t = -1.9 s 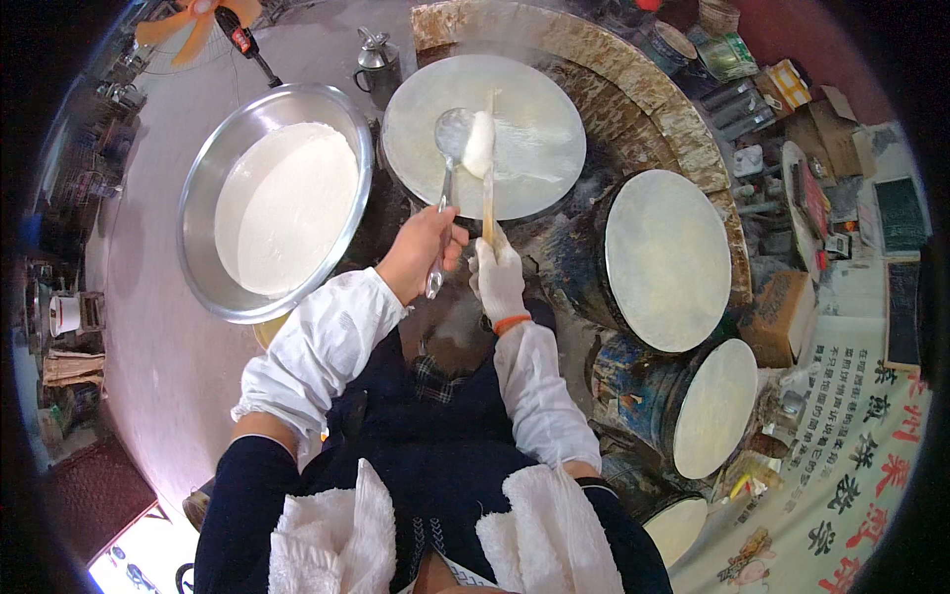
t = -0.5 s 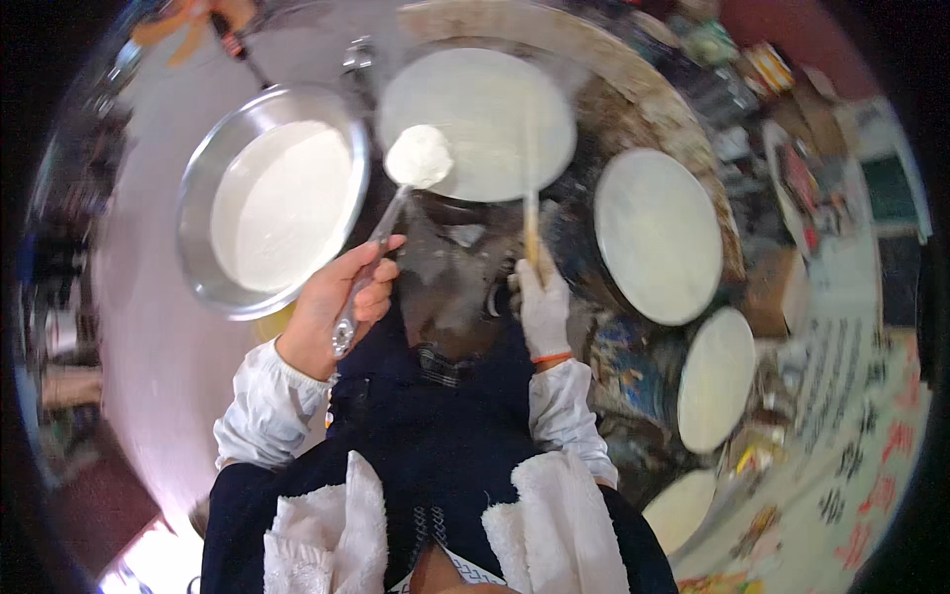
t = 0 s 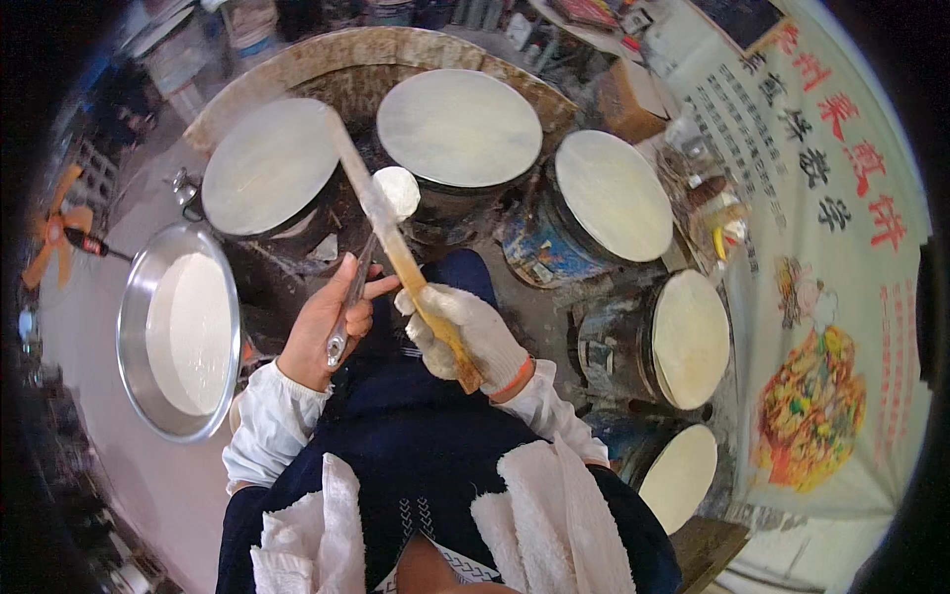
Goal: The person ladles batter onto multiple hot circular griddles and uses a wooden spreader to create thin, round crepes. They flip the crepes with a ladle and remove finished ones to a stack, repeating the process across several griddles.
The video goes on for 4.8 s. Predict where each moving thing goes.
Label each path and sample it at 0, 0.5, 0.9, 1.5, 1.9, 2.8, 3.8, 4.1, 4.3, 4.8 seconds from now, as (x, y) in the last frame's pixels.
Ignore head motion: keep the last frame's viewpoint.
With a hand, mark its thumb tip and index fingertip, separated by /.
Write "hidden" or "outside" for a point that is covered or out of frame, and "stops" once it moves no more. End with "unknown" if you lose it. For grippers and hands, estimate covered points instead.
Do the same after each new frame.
metal ladle: (370, 249) (484, 250) (565, 277) (640, 266) (645, 281) (676, 398) (663, 416) (667, 427) (666, 407) (709, 378)
flat wooden spreader: (398, 249) (469, 296) (533, 309) (611, 291) (620, 302) (647, 396) (627, 413) (637, 437) (642, 418) (697, 424)
thin round crepe: (692, 339) (692, 339) (692, 339) (698, 335) (714, 329) outside outside outside stops
left hand: (345, 257)/(378, 268) (460, 262)/(478, 271) (549, 274)/(559, 291) (628, 263)/(627, 278) (636, 277)/(634, 291) (666, 383)/(668, 390) (665, 413)/(655, 412) (661, 423)/(654, 434) (662, 410)/(656, 418) (704, 391)/(699, 389)
right hand: (429, 289)/(407, 308) (494, 311)/(459, 331) (595, 381)/(591, 376) (658, 356)/(664, 349) (696, 343)/(698, 347) outside outside (540, 560)/(542, 554) (637, 474)/(659, 452) (676, 437)/(687, 432)

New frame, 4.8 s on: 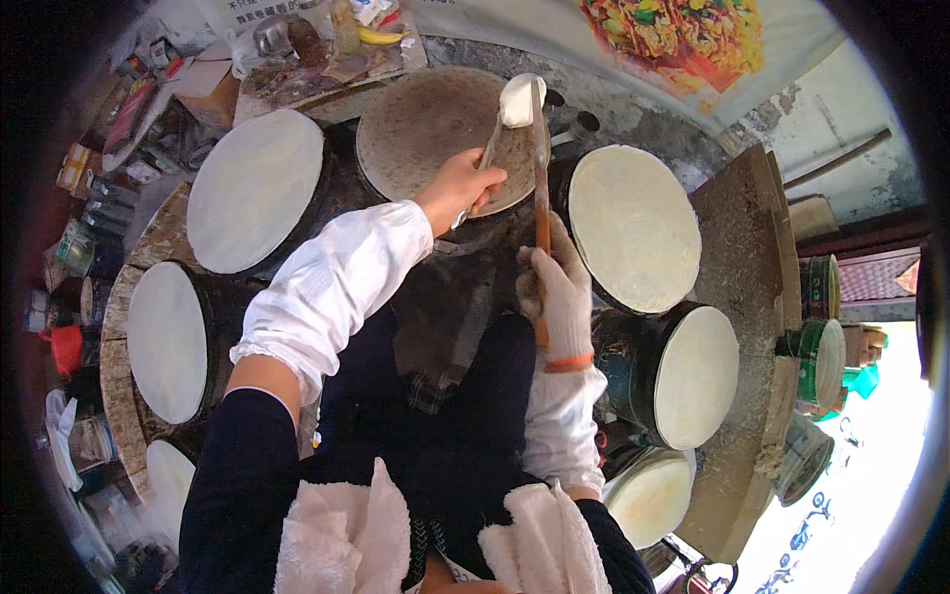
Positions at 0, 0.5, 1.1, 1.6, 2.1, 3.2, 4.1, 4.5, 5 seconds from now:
metal ladle: (490, 151) (427, 67) (311, 243) (333, 311) (341, 311) (335, 311) (321, 327) (324, 319) (315, 322)
flat wooden spreader: (542, 208) (504, 187) (498, 153) (488, 146) (490, 131) (501, 111) (422, 177) (448, 193) (434, 228)
left hand: (503, 170)/(500, 172) (402, 123)/(398, 89) (335, 294)/(341, 294) (336, 367)/(338, 359) (342, 364)/(339, 351) (340, 366)/(335, 352) (337, 379)/(333, 369) (337, 371)/(336, 362) (331, 374)/(330, 363)
right hand: (535, 259)/(548, 222) (492, 222)/(502, 207) (482, 184)/(496, 167) (476, 177)/(490, 162) (485, 165)/(497, 149) (505, 134)/(517, 132) (483, 200)/(476, 184) (493, 237)/(489, 224) (405, 282)/(412, 267)

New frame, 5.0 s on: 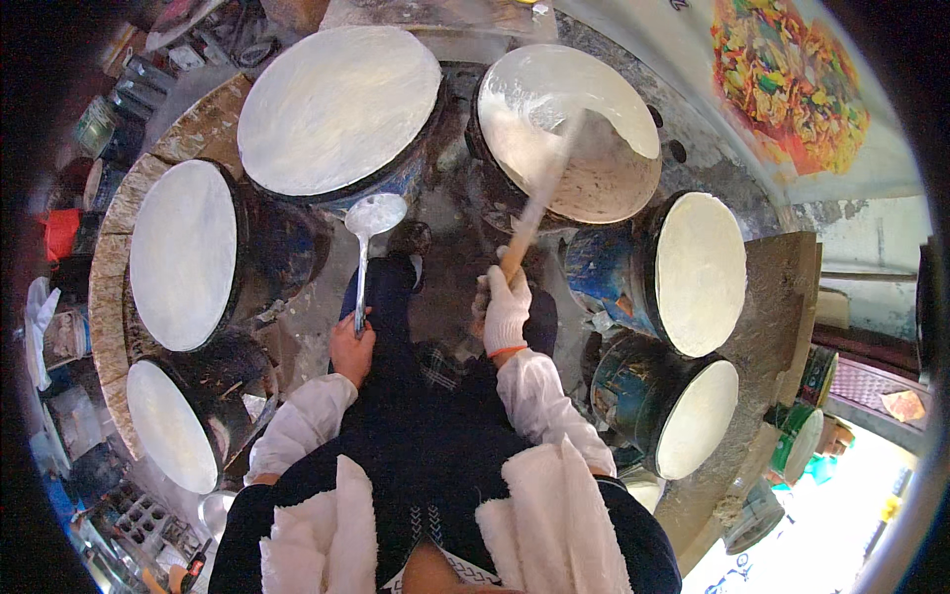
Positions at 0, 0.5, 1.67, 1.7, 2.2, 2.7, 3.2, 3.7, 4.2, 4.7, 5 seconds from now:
metal ladle: (362, 267) (358, 264) (398, 256) (400, 255) (401, 255) (398, 254) (393, 255) (404, 243) (461, 184) (533, 127) (522, 191)
flat wooden spreader: (534, 215) (493, 184) (612, 236) (615, 241) (639, 193) (663, 172) (655, 216) (648, 191) (587, 186) (605, 205) (541, 194)
left hand: (367, 328)/(367, 316) (363, 326)/(363, 315) (389, 321)/(388, 316) (391, 320)/(389, 314) (393, 319)/(392, 306) (391, 320)/(390, 306) (389, 320)/(388, 306) (397, 325)/(403, 318) (448, 223)/(459, 212) (534, 142)/(530, 156) (520, 191)/(528, 196)
right hand: (489, 261)/(496, 246) (482, 201)/(480, 196) (608, 292)/(612, 274) (606, 294)/(608, 275) (633, 242)/(643, 225) (651, 203)/(657, 192) (633, 255)/(649, 237) (621, 219)/(638, 196) (581, 220)/(595, 194) (589, 253)/(599, 232) (534, 223)/(543, 201)

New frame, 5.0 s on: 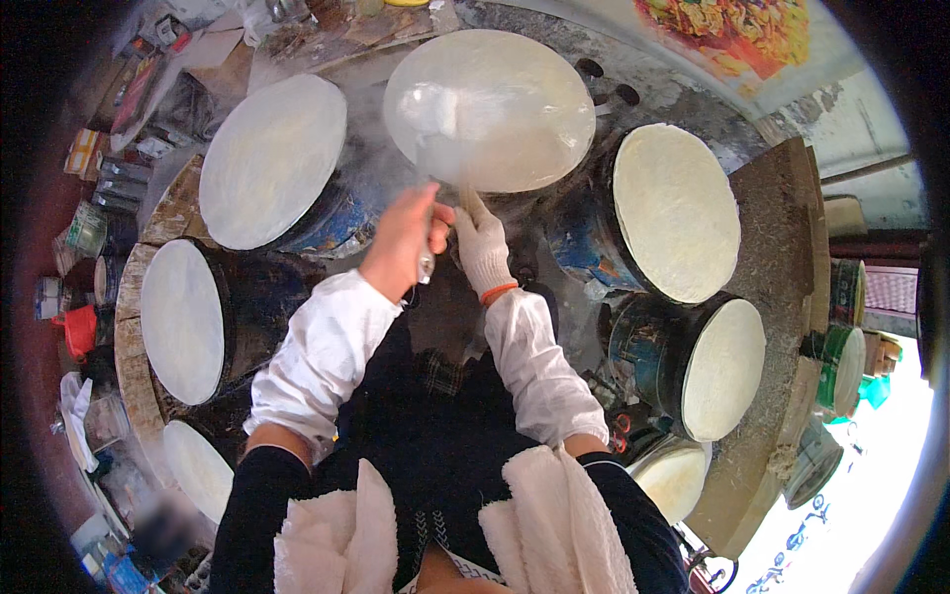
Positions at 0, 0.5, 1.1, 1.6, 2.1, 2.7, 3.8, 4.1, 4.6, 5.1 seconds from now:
metal ladle: (429, 186) (366, 123) (415, 252) (533, 347) (528, 340) (406, 319) (275, 416) (214, 438) (172, 474) (179, 485)
flat wooden spreader: (465, 181) (449, 179) (517, 255) (511, 397) (484, 397) (401, 386) (309, 447) (249, 463) (215, 498) (218, 505)
left hand: (424, 186)/(439, 188) (345, 130)/(395, 116) (378, 287)/(411, 276) (502, 386)/(513, 359) (495, 391)/(514, 358) (392, 370)/(417, 335) (296, 445)/(300, 416) (237, 460)/(235, 436) (196, 498)/(190, 473) (199, 508)/(195, 485)
right hand: (464, 212)/(471, 188) (479, 224)/(488, 196) (510, 327)/(521, 294) (515, 442)/(490, 452) (547, 415)/(529, 419) (530, 384)/(519, 395) (474, 335)/(467, 349) (408, 273)/(406, 291) (382, 95)/(397, 105) (263, 263)/(272, 273)

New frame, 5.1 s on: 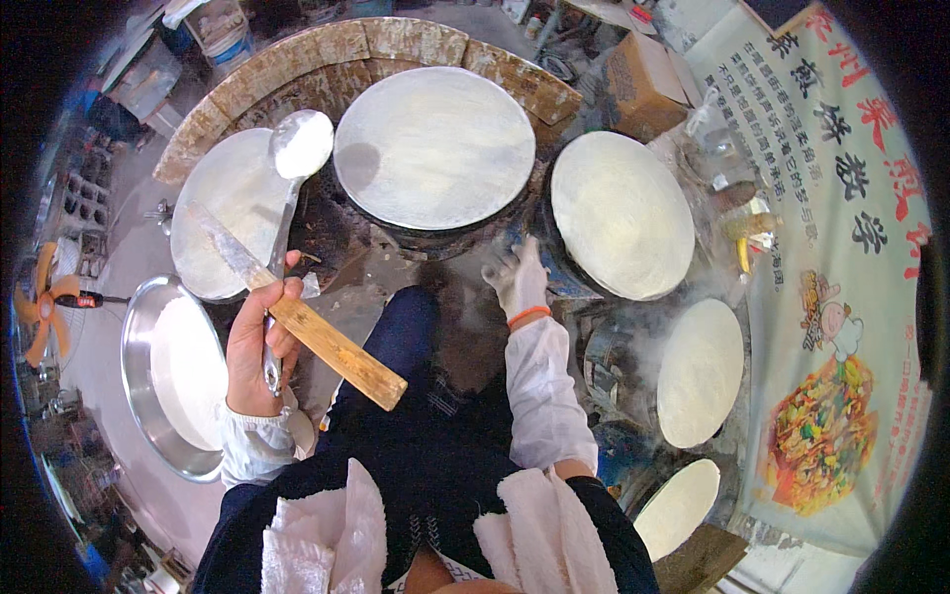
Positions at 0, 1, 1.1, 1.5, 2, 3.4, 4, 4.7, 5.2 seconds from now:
metal ladle: (283, 230) (233, 264) (235, 266) (277, 258) (292, 265) (353, 300) (367, 302) (407, 300) (462, 313)
flat wooden spreader: (294, 313) (250, 330) (252, 332) (295, 331) (305, 335) (360, 361) (364, 368) (395, 370) (432, 378)
left hand: (272, 284)/(294, 256) (231, 312)/(249, 282) (234, 313)/(251, 284) (274, 307)/(297, 277) (288, 308)/(316, 276) (342, 329)/(371, 303) (355, 337)/(379, 311) (395, 339)/(415, 310) (440, 350)/(461, 328)
right hand: (540, 239)/(521, 241) (436, 352)/(439, 352) (435, 383)/(437, 379) (455, 464)/(454, 445) (453, 458)/(445, 431) (373, 420)/(373, 408) (366, 431)/(361, 415) (387, 433)/(386, 419) (498, 490)/(492, 477)

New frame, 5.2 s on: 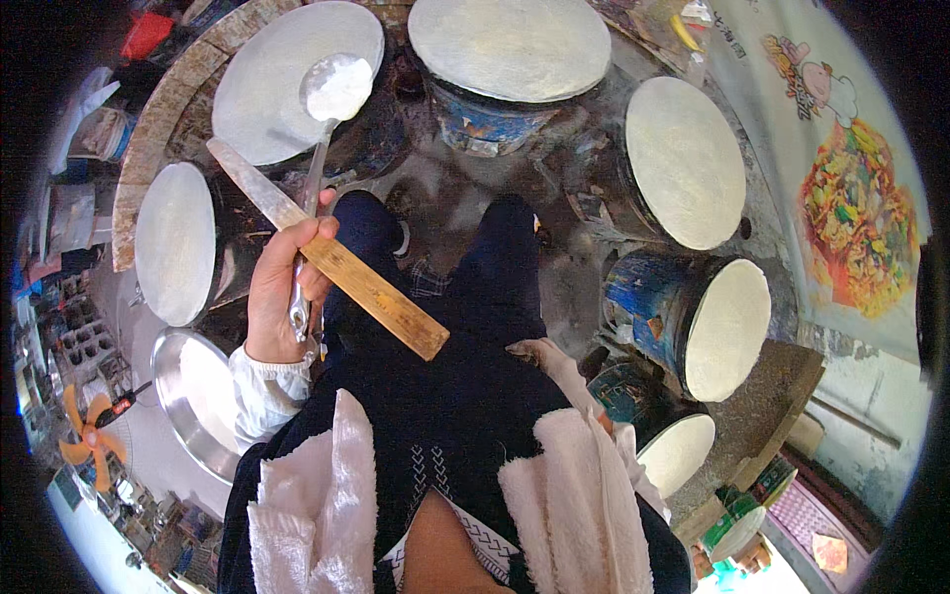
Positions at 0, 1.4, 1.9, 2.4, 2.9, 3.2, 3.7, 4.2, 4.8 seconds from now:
metal ladle: (315, 178) (506, 211) (567, 264) (463, 256) (542, 301) (555, 290) (554, 263) (570, 274) (573, 283)
flat wooden spreader: (322, 251) (450, 291) (495, 333) (421, 335) (473, 373) (489, 363) (488, 339) (507, 346) (509, 346)
left hand: (307, 220)/(331, 193) (461, 261)/(495, 235) (514, 300)/(546, 279) (433, 303)/(467, 253) (485, 345)/(527, 310) (513, 322)/(544, 298) (514, 297)/(544, 275) (543, 303)/(561, 276) (536, 317)/(555, 292)
right hand: (516, 355)/(506, 344) (543, 442)/(539, 431) (385, 351)/(391, 321) (349, 313)/(357, 292) (452, 381)/(451, 349) (507, 448)/(509, 433) (503, 437)/(512, 422) (520, 444)/(520, 433) (586, 424)/(584, 411)

